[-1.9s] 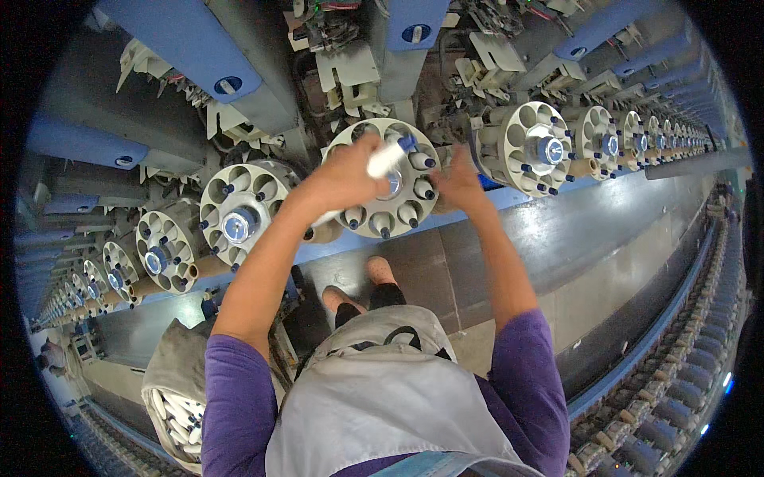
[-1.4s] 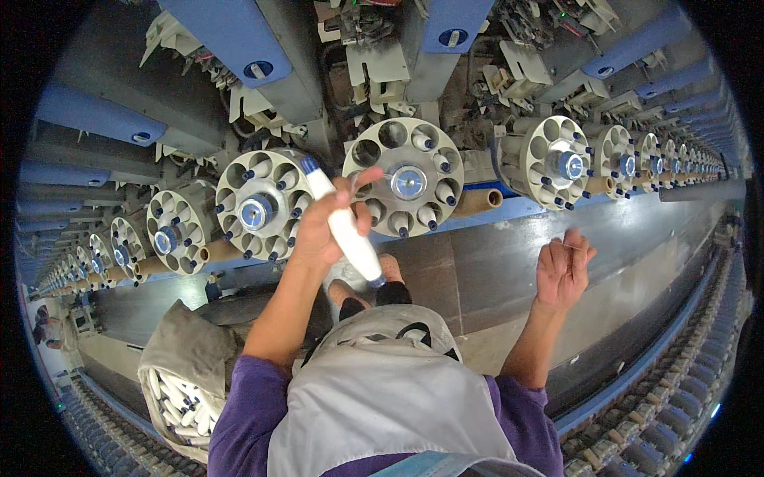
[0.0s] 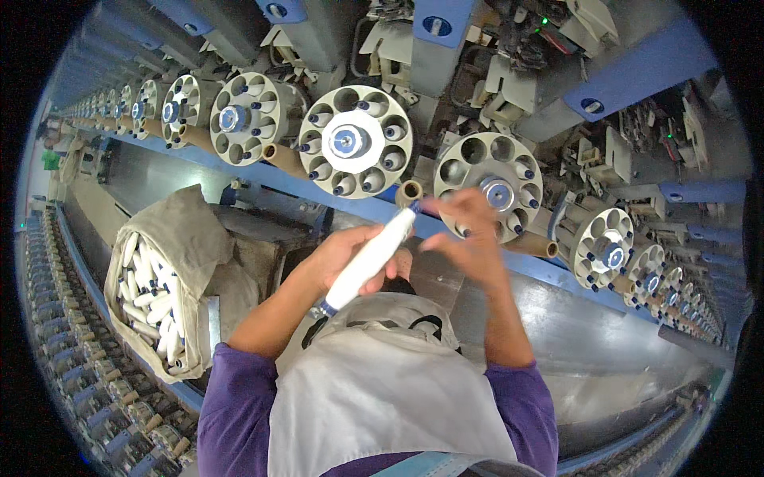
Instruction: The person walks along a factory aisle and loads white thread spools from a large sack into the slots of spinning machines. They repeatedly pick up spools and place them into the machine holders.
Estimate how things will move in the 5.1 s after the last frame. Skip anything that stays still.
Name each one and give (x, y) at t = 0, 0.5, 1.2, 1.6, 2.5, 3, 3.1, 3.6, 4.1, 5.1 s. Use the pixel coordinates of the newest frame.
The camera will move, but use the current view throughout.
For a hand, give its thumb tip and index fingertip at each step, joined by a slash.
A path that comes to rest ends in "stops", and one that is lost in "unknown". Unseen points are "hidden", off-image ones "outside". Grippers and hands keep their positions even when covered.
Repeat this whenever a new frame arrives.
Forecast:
white thread spool with blue tip: (370, 259) (388, 232) hidden hidden hidden hidden hidden hidden hidden hidden
bunch of three white thread spools: hidden hidden hidden (169, 299) (143, 290) (199, 258) (205, 268) (202, 257) (186, 259) (282, 160)
left hand: (376, 225)/(406, 239) (384, 257)/(390, 214) (220, 271)/(205, 252) (170, 319)/(169, 300) (137, 286)/(160, 276) (184, 262)/(214, 248) (193, 271)/(221, 260) (189, 258)/(216, 249) (176, 253)/(203, 251) (290, 175)/(293, 147)
right hand: (440, 228)/(443, 207) (519, 192)/(539, 185) (328, 194)/(337, 180) (201, 287)/(193, 291) (193, 236)/(204, 226) (226, 235)/(228, 225) (224, 240)/(228, 237) (193, 207)/(193, 209) (251, 185)/(254, 187) (282, 160)/(296, 163)

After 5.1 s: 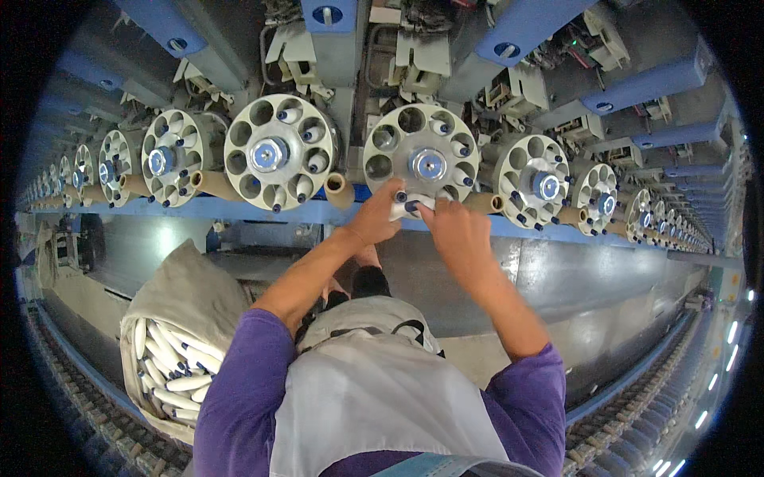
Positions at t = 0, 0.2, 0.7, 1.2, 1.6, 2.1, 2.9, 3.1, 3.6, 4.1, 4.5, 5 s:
bunch of three white thread spools: hidden hidden hidden hidden hidden hidden (187, 398) (202, 381) (256, 364) (278, 354) (283, 342) (288, 331)
left hand: (400, 220)/(406, 185) (393, 202)/(380, 183) (444, 205)/(446, 210) (362, 237)/(355, 213) (334, 283)/(314, 258) (229, 429)/(215, 416) (183, 407)/(194, 386) (176, 391)/(199, 363) (244, 377)/(262, 339) (269, 361)/(287, 329) (278, 350)/(295, 320) (284, 346)/(285, 292)
right hand: (427, 212)/(445, 215) (431, 222)/(454, 221) (420, 160)/(414, 167) (398, 171)/(391, 164) (439, 147)/(437, 143) (296, 219)/(300, 199) (181, 342)/(187, 340) (197, 327)/(202, 326) (255, 294)/(261, 300) (250, 263)/(243, 271) (276, 268)/(280, 264) (314, 293)/(314, 289)

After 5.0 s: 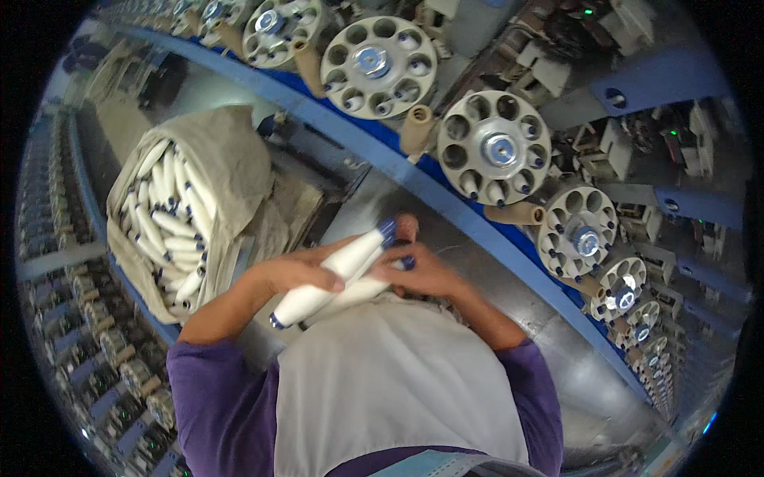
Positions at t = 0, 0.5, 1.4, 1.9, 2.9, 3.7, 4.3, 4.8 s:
bunch of three white thread spools: (346, 277) (471, 107) hidden hidden hidden hidden hidden hidden
bunch of three white thread spools: hidden hidden hidden hidden (249, 173) (244, 240) (262, 232) (255, 229)
left hand: (344, 293)/(372, 237) (477, 120)/(476, 94) (236, 249)/(222, 224) (159, 279)/(152, 266) (232, 172)/(254, 162) (223, 233)/(265, 221) (241, 233)/(282, 217) (244, 213)/(279, 205)
right hand: (401, 262)/(397, 256) (459, 185)/(473, 184) (490, 156)/(504, 144) (201, 306)/(192, 280) (257, 167)/(279, 142) (278, 176)/(279, 177) (278, 194)/(285, 194) (441, 121)/(455, 100)

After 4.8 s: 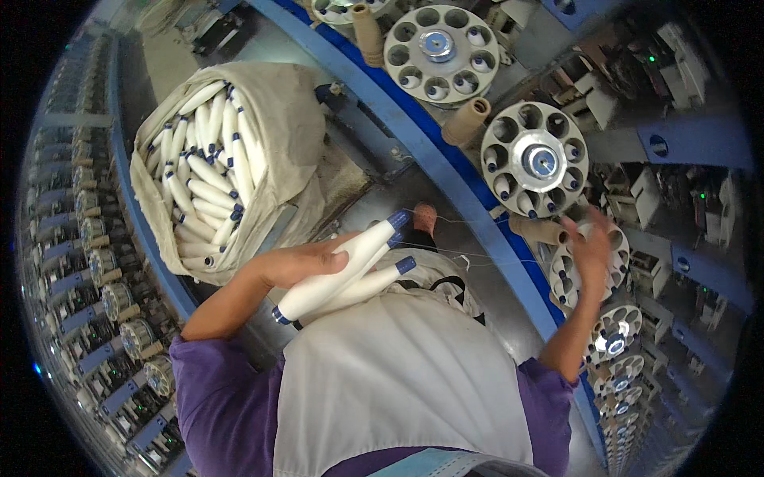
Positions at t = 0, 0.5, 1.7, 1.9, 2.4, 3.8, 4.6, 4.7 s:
bunch of three white thread spools: (349, 275) (462, 194) (431, 24) hidden hidden hidden hidden hidden
bunch of three white thread spools: hidden hidden hidden hidden hidden (374, 61) (417, 80) (420, 113)
large beige sack of spools: (227, 169) (227, 169) (227, 169) (227, 169) (235, 168) (193, 119) stops
left hand: (350, 266)/(375, 243) (438, 210)/(475, 154) (436, 29)/(431, 12) (330, 67)/(327, 34) (195, 154)/(176, 151) (342, 58)/(382, 30) (389, 67)/(437, 54) (405, 94)/(449, 90)
right hand: (566, 217)/(584, 201) (494, 222)/(495, 219) (450, 39)/(452, 32) (421, 31)/(425, 12) (212, 114)/(210, 98) (470, 128)/(464, 131) (505, 153)/(512, 140) (441, 149)/(463, 129)

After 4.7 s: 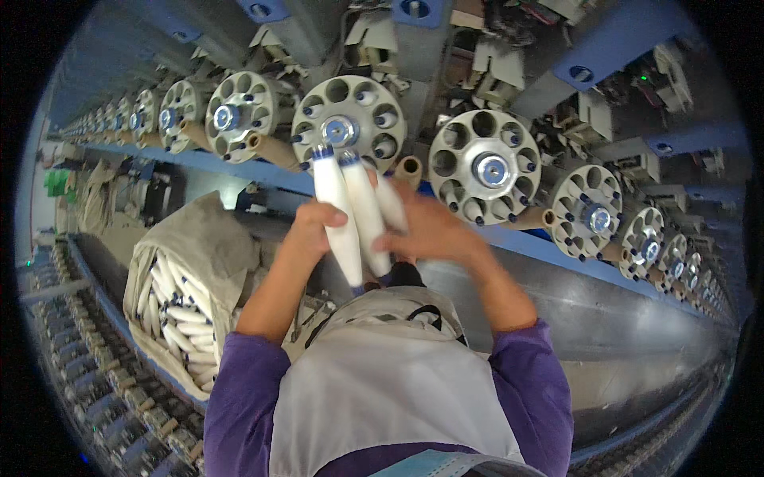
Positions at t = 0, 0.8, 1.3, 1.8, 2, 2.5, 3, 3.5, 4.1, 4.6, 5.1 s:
bunch of three white thread spools: (358, 215) (427, 159) (261, 177) (183, 202) (170, 227) (238, 195) hidden hidden hidden hidden hidden
left hand: (335, 218)/(367, 180) (437, 133)/(441, 142) (235, 163)/(257, 157) (156, 204)/(171, 190) (150, 234)/(161, 219) (228, 181)/(244, 178) (226, 191)/(234, 199) (189, 155)/(198, 164) (205, 162)/(214, 172) (206, 178)/(210, 188) (233, 173)/(235, 175)
right hand: (395, 228)/(403, 193) (474, 192)/(468, 194) (507, 168)/(521, 166) (227, 199)/(233, 192) (233, 181)/(243, 187) (270, 112)/(269, 115) (556, 167)/(561, 175) (448, 223)/(444, 215) (537, 199)/(544, 192) (581, 210)/(579, 200) (552, 203)/(567, 194)

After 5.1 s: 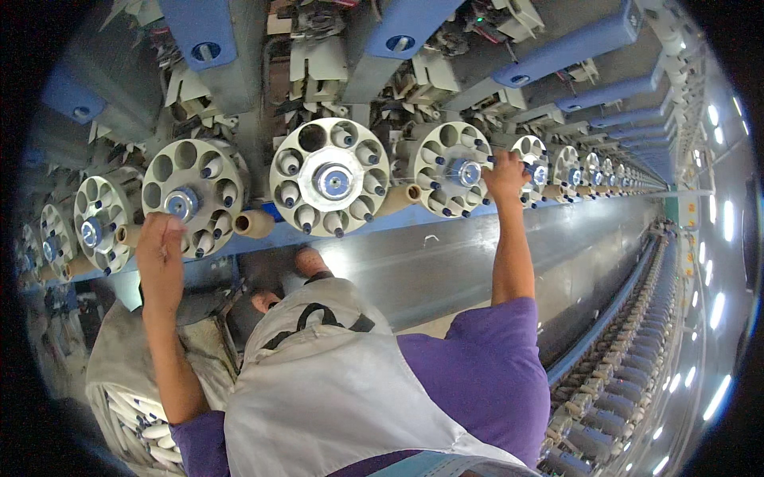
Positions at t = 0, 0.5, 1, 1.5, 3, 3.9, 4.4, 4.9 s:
bunch of three white thread spools: hidden hidden hidden hidden (121, 442) (134, 380) (179, 409) (154, 415)
left hand: (177, 224)/(178, 227) (180, 218)/(181, 203) (441, 231)/(445, 213) (402, 185)/(402, 184) (179, 449)/(167, 437) (119, 396)/(132, 348) (166, 423)/(184, 398) (145, 431)/(160, 395)
right hand: (483, 167)/(493, 156) (428, 189)/(437, 174) (456, 212)/(455, 196) (473, 209)/(471, 191) (121, 426)/(108, 428) (173, 375)/(156, 353) (120, 336)/(124, 344) (130, 355)/(136, 356)

